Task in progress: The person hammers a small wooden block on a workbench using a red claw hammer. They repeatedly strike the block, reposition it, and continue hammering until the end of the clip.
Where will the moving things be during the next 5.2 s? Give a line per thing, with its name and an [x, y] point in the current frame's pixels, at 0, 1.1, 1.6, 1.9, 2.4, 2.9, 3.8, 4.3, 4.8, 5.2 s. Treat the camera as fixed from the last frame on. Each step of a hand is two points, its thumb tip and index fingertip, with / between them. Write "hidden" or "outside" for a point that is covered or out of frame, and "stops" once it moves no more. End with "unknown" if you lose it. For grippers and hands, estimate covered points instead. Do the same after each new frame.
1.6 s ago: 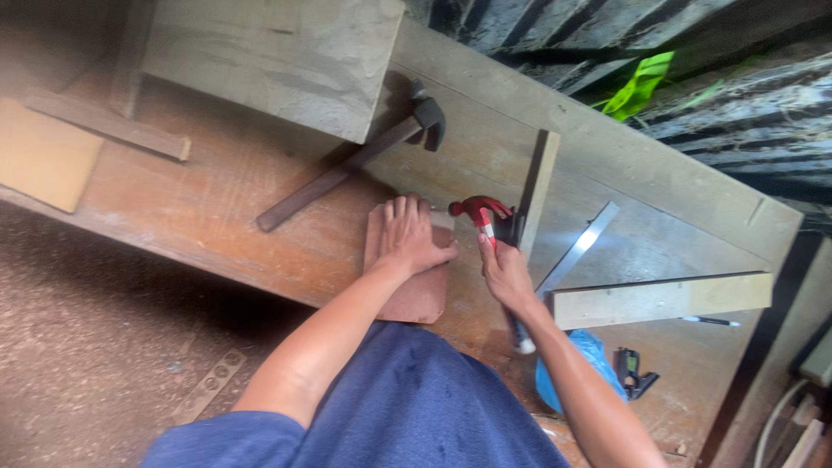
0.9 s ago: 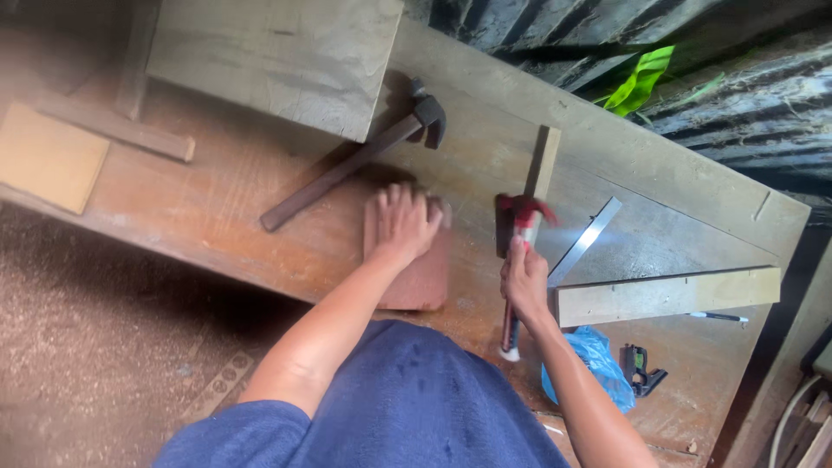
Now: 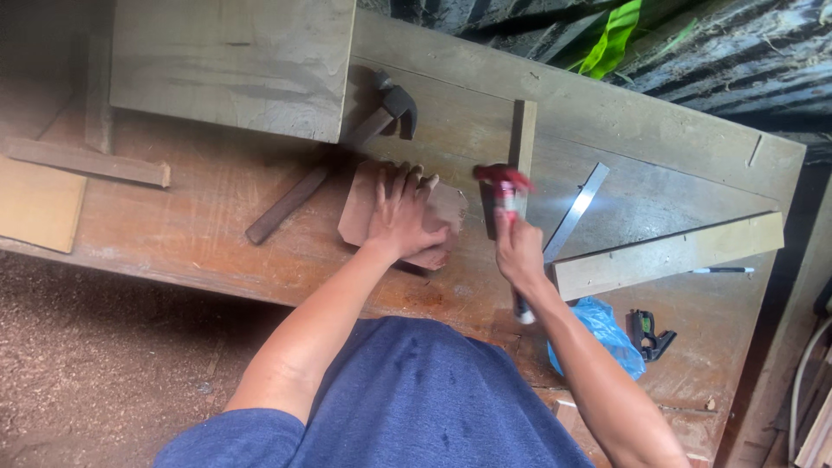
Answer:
wooden block with cut corners: [402, 217] [397, 216] [401, 212] [394, 207] [390, 186] [401, 220] [401, 251] [412, 241] [405, 247] [400, 231]
red claw hammer: [514, 234] [511, 249] [514, 255] [523, 257] [481, 220] [467, 221] stops
folded piece of sandpaper: [489, 211] [489, 211] [489, 211] [489, 211] [489, 211] [505, 209] [502, 206] [514, 207] [501, 197] [404, 246]
left hand: [446, 232]/[431, 174] [442, 224]/[430, 175] [441, 216]/[422, 167] [431, 247]/[405, 175] [377, 200]/[372, 197] [371, 215]/[370, 221] [417, 228]/[400, 197] [428, 198]/[413, 204] [420, 202]/[409, 205] [394, 182]/[401, 208]
right hand: [500, 213]/[503, 232] [505, 231]/[505, 248] [501, 235]/[505, 249] [507, 238]/[513, 242] [463, 222]/[477, 200] [500, 221]/[511, 203] [508, 217]/[503, 215] [502, 212]/[513, 212] [487, 204]/[491, 195] [424, 255]/[406, 227]

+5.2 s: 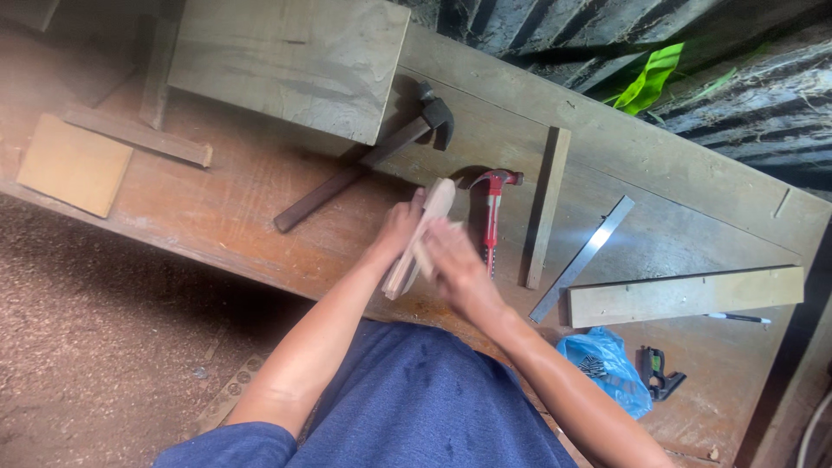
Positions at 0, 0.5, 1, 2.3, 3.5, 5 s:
wooden block with cut corners: [419, 239] [429, 238] [430, 239] [432, 238] [441, 230] [448, 227]
folded piece of sandpaper: [426, 254] [438, 249] [480, 180] [476, 194] [446, 243] [425, 197]
left hand: [419, 191]/[422, 217] [431, 187]/[434, 215] [432, 190]/[435, 207] [432, 189]/[439, 207] [440, 186]/[439, 212] [449, 185]/[450, 213]
right hand: [442, 265]/[429, 236] [468, 249]/[449, 215] [472, 207]/[467, 189] [479, 192]/[483, 183] [443, 271]/[443, 231] [446, 231]/[456, 198]

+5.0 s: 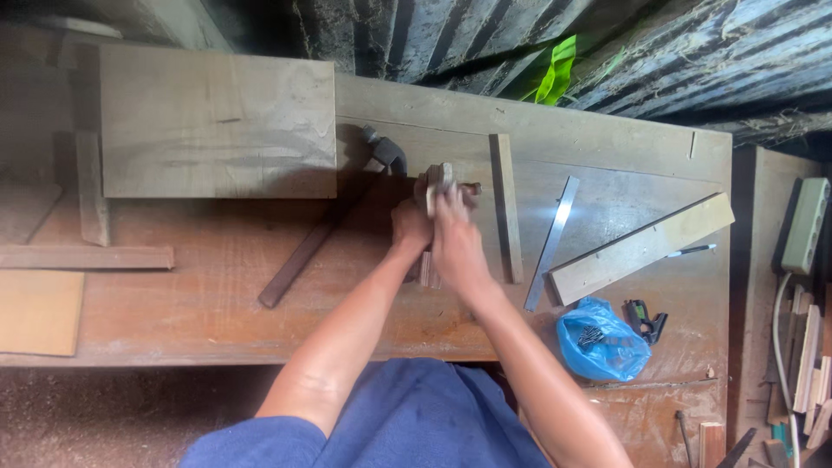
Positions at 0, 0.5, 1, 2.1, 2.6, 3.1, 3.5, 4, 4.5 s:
wooden block with cut corners: [433, 226] [429, 230] [447, 243] [444, 243] [443, 243] [437, 237] [432, 236] [429, 239] [421, 230]
folded piece of sandpaper: [438, 195] [446, 216] [464, 191] [473, 188] [473, 183] [467, 180] [473, 178] [476, 181] [475, 193]
left hand: [423, 188]/[430, 214] [418, 198]/[419, 198] [439, 204]/[438, 204] [441, 203]/[437, 213] [442, 204]/[440, 208] [438, 216]/[439, 203] [431, 211]/[433, 202] [429, 206]/[427, 209] [427, 185]/[417, 196]
right hand: [441, 228]/[440, 195] [445, 244]/[442, 215] [469, 212]/[468, 185] [476, 206]/[474, 187] [474, 197]/[469, 193] [473, 196]/[469, 190] [474, 198]/[468, 192] [477, 206]/[463, 191] [484, 208]/[478, 203]

